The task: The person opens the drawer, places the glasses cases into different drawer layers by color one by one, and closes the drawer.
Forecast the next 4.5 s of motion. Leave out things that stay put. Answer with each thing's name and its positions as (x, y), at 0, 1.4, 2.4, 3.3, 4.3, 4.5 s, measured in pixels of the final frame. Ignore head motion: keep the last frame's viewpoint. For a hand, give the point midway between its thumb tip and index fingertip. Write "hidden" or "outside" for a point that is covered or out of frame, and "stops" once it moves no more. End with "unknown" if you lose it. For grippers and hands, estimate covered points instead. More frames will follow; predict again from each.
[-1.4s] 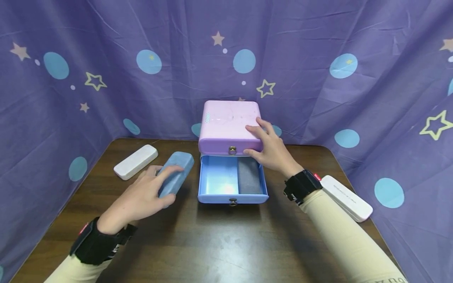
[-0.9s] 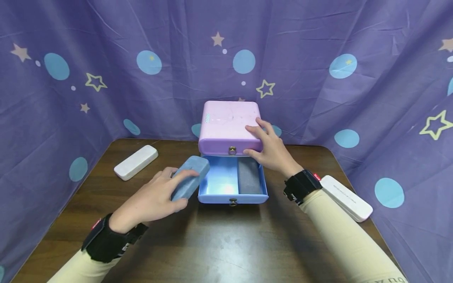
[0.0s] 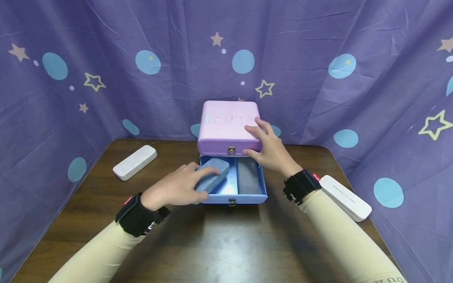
blue glasses case: (210, 176) (219, 172) (220, 173) stops
left hand: (218, 184) (234, 174) (237, 177) (239, 179) (232, 176) (231, 181)

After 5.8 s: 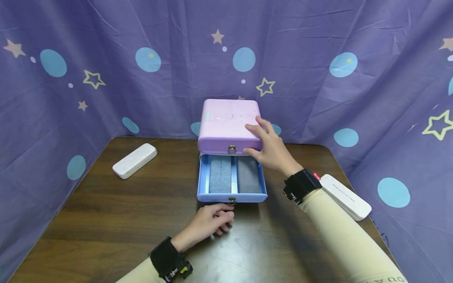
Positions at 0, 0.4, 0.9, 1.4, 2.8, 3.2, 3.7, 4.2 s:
blue drawer: (232, 180) (232, 180) (232, 180) (232, 180) (231, 171) (231, 169) (230, 166) (230, 164)
left hand: (238, 213) (239, 209) (241, 208) (242, 206) (242, 185) (241, 179) (240, 174) (240, 170)

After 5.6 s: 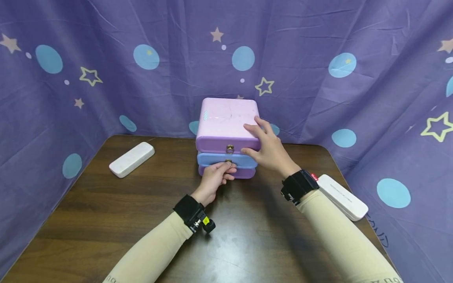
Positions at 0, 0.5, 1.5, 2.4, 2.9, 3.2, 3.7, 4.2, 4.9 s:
left hand: (238, 165) (237, 166) (228, 176) (227, 179) (228, 178) (229, 178) (235, 176) (235, 176) (234, 180)
right hand: (248, 139) (247, 139) (250, 137) (263, 149) (253, 153) stops

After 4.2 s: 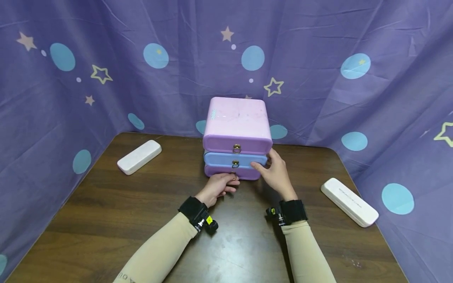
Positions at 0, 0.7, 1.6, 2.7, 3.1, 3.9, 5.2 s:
purple drawer: (233, 173) (232, 175) (233, 180) (233, 185) (233, 188) (232, 192) (233, 195)
left hand: (241, 177) (240, 181) (241, 190) (240, 200) (239, 205) (239, 214) (240, 222)

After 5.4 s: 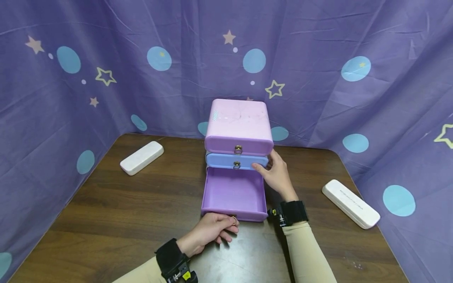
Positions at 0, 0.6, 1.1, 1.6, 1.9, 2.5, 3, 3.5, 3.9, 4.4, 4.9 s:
left hand: (241, 224) (239, 229) (233, 230) (216, 208) (205, 190) (194, 172) (177, 156) (152, 151) (143, 157) (140, 161) (141, 164)
right hand: (261, 157) (261, 156) (261, 156) (272, 151) (277, 133) (265, 117) stops

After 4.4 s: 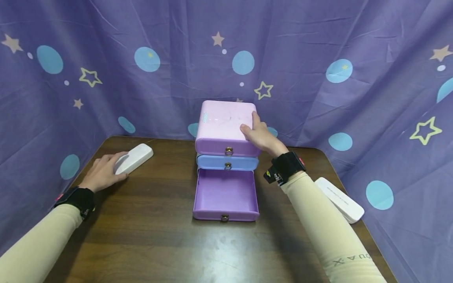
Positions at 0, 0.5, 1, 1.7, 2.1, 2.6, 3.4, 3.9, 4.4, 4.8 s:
white glasses case: (132, 161) (132, 161) (132, 162) (133, 163) (138, 163) (147, 166) (166, 180) (178, 184) (196, 187) (210, 189)
left hand: (129, 164) (130, 167) (131, 168) (133, 168) (136, 168) (145, 174) (163, 188) (175, 192) (193, 194) (208, 196)

